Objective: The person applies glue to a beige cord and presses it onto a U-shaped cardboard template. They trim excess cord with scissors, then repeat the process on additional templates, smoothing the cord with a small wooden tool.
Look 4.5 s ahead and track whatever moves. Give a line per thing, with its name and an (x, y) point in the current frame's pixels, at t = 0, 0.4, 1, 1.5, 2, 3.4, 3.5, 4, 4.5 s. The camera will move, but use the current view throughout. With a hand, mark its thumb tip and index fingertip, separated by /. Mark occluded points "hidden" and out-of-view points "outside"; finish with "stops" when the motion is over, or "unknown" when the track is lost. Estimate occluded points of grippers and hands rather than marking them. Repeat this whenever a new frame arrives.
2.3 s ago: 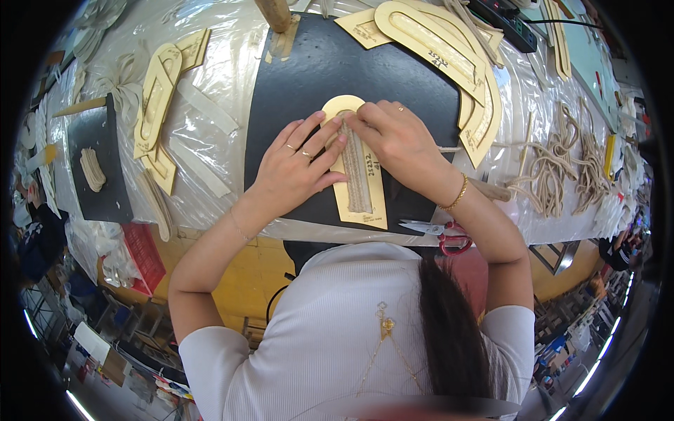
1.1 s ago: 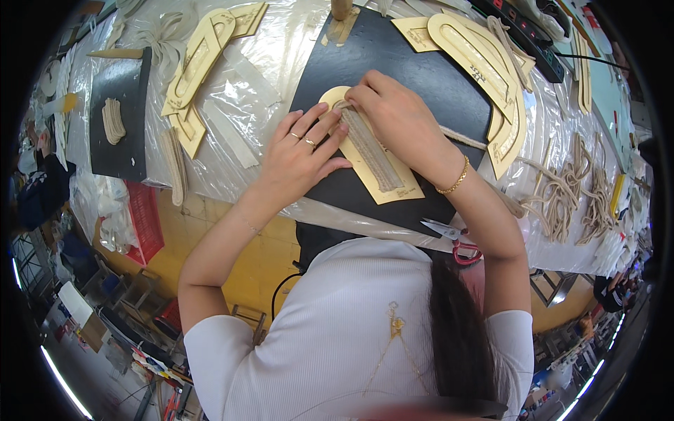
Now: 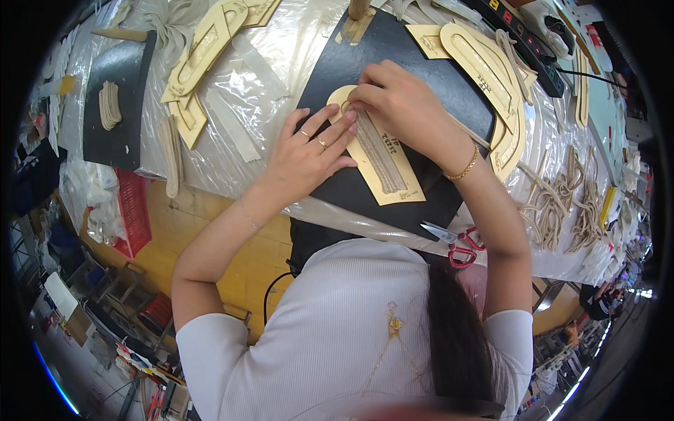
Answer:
yellow U-shaped cardboard template: (373, 147) (375, 148) (375, 147) (376, 147) (370, 147) (349, 136) (346, 137) (346, 136) (352, 135)
coiled beige cord piece: (375, 151) (377, 151) (376, 150) (377, 150) (370, 150) (350, 136) (347, 137) (349, 136) (355, 136)
left hand: (349, 163)/(350, 128) (348, 164)/(348, 130) (348, 164)/(352, 128) (340, 150)/(349, 123) (342, 152)/(347, 124) (326, 155)/(329, 116) (327, 156)/(330, 116) (347, 167)/(349, 132) (366, 163)/(367, 127)
right hand: (360, 108)/(357, 99) (358, 112)/(356, 103) (361, 108)/(364, 103) (360, 110)/(359, 102) (368, 125)/(361, 110) (382, 140)/(359, 122) (380, 142)/(358, 127) (382, 148)/(363, 130) (426, 146)/(397, 132)

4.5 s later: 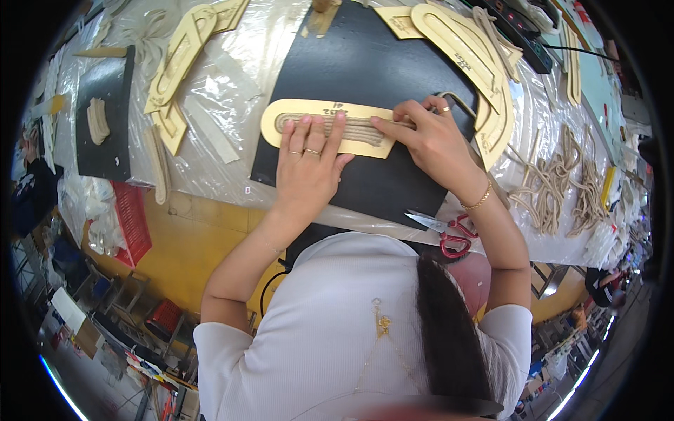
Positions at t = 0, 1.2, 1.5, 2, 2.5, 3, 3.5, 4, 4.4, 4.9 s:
yellow U-shaped cardboard template: (329, 127) (339, 122) (341, 108) (344, 113) stops
coiled beige cord piece: (330, 128) (340, 120) stops
wooden-handled hammer: (474, 156) (474, 156) (472, 149) (434, 154) (433, 126) (376, 148) (339, 152) (351, 137) (377, 143) (420, 143)
left hand: (346, 155)/(343, 118) (304, 146)/(283, 100) (314, 140)/(286, 102) (305, 135)/(290, 105) (303, 136)/(288, 103) (300, 148)/(289, 109) (303, 148)/(291, 104) (303, 150)/(290, 106) (305, 142)/(284, 106) (313, 137)/(295, 117)
right hand: (406, 132)/(374, 120) (482, 195)/(492, 176) (437, 129)/(447, 111) (416, 142)/(406, 111) (405, 126)/(401, 100) (344, 146)/(329, 118) (310, 145)/(293, 119) (314, 132)/(307, 105) (328, 129)/(324, 101) (379, 121)/(375, 90)

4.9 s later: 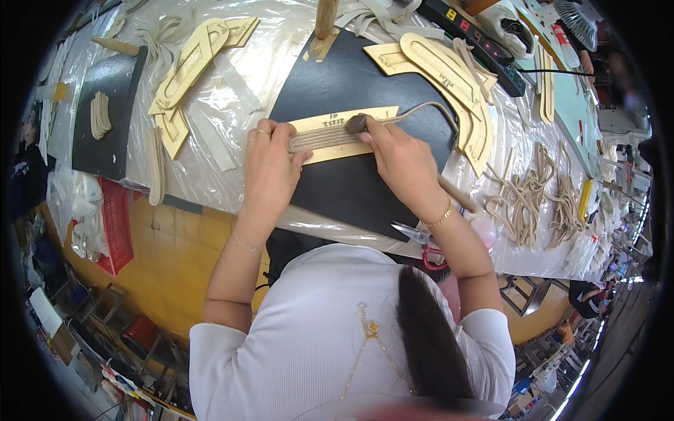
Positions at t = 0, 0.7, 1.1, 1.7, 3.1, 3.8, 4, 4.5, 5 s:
yellow U-shaped cardboard template: (335, 136) (337, 135) (333, 135) (327, 137) (352, 137) (362, 135) (361, 135) (370, 134) (402, 133)
wooden-handled hammer: (402, 158) (413, 156) (378, 167) (380, 170) (434, 200) stops
left hand: (305, 153)/(290, 133) (297, 157)/(287, 133) (287, 162)/(274, 140) (303, 149)/(289, 133) (297, 166)/(267, 136) (296, 152)/(277, 132) (299, 140)/(279, 119) (249, 157)/(232, 118) (327, 149)/(320, 122)
right hand: (366, 139)/(364, 111) (382, 146)/(382, 119) (339, 158)/(336, 131) (352, 165)/(347, 139) (320, 188)/(332, 156) (322, 186)/(331, 157) (321, 186)/(330, 157) (322, 188)/(329, 159) (434, 251)/(440, 230)

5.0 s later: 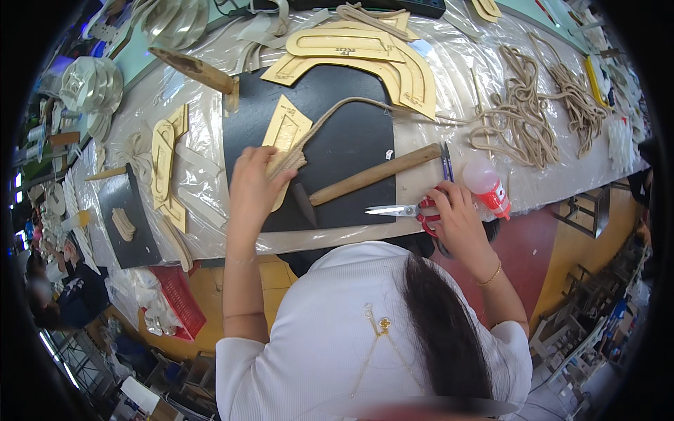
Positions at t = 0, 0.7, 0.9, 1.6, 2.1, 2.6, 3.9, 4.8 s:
coiled beige cord piece: (276, 172) (308, 207) (313, 220) (304, 229) (308, 225) (302, 204) (297, 202) (340, 224)
red-handled scissors: (415, 212) (405, 205) (378, 203) (368, 208) (370, 208) (375, 199) (400, 197) (400, 197)
glue bottle with red label: (485, 186) (485, 186) (485, 186) (485, 186) (485, 186) (485, 186) (483, 179) (483, 147)
left hand: (286, 173)/(270, 155) (331, 151)/(335, 152) (335, 162)/(337, 164) (333, 177)/(331, 184) (336, 175)/(336, 180) (318, 159)/(316, 155) (300, 164)/(307, 160) (359, 178)/(368, 182)
right hand: (439, 217)/(432, 194) (399, 244)/(397, 207) (374, 238)/(362, 202) (362, 242)/(358, 214) (360, 227)/(367, 223) (376, 255)/(364, 192) (472, 198)/(496, 163) (551, 207)/(461, 79)

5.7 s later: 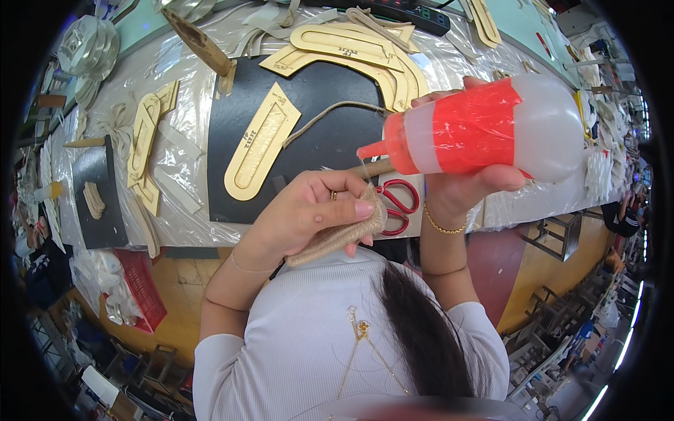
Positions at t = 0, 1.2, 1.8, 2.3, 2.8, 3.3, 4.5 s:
yellow U-shaped cardboard template: (261, 142) (261, 142) (261, 142) (265, 148) (266, 155) (263, 139) (258, 144)
coiled beige cord piece: (339, 232) (143, 234) (142, 227) stops
long loose beige cord: (332, 107) (332, 107) (332, 107) (332, 107) (332, 107) (332, 107) (411, 148)
glue bottle with red label: (479, 131) (486, 83) (377, 73) (287, 69) (248, 122) (330, 46) (527, 92)
left hand: (367, 200)/(371, 204) (140, 206)/(133, 209) (161, 195)/(129, 195) (264, 199)/(232, 173) (265, 199)/(234, 174) (271, 177)/(247, 152) (391, 140)/(394, 130)
right hand: (532, 193)/(467, 80) (536, 132)/(497, 52) (392, 83)/(398, 45) (277, 90)/(293, 63) (244, 150)/(249, 120) (373, 28)/(331, 37) (558, 136)/(516, 54)

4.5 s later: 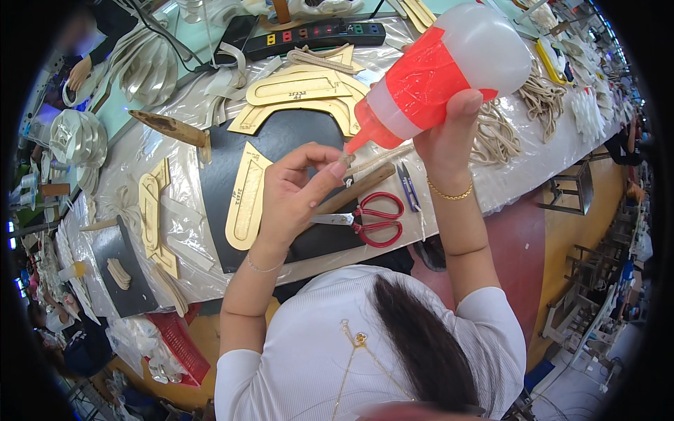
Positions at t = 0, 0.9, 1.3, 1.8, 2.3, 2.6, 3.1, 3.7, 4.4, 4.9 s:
yellow U-shaped cardboard template: (249, 196) (249, 196) (249, 196) (249, 196) (257, 196) (263, 205) stops
long loose beige cord: (363, 168) (309, 155) (266, 163) stops
glue bottle with red label: (437, 76) (447, 129) (464, 177) (442, 182) stops
pale fabric strip: (190, 238) (187, 221) (186, 214) (175, 200) (272, 176) (239, 210) (236, 215) (243, 213) stops
left hand: (339, 169)/(342, 158) (291, 144)/(294, 135) (181, 202)/(174, 212) (206, 196)/(198, 191) (261, 238)/(232, 222) (246, 245)/(226, 226) (252, 243)/(236, 230) (258, 242)/(241, 222) (252, 244)/(237, 223) (250, 245)/(235, 223)
right hand: (482, 105)/(431, 37) (439, 157)/(449, 118) (462, 190)/(469, 153) (308, 185)/(298, 154) (279, 149)/(272, 145) (249, 203)/(254, 199) (238, 216)/(247, 206) (241, 214)/(250, 205) (284, 183)/(280, 167) (286, 179)/(280, 162)

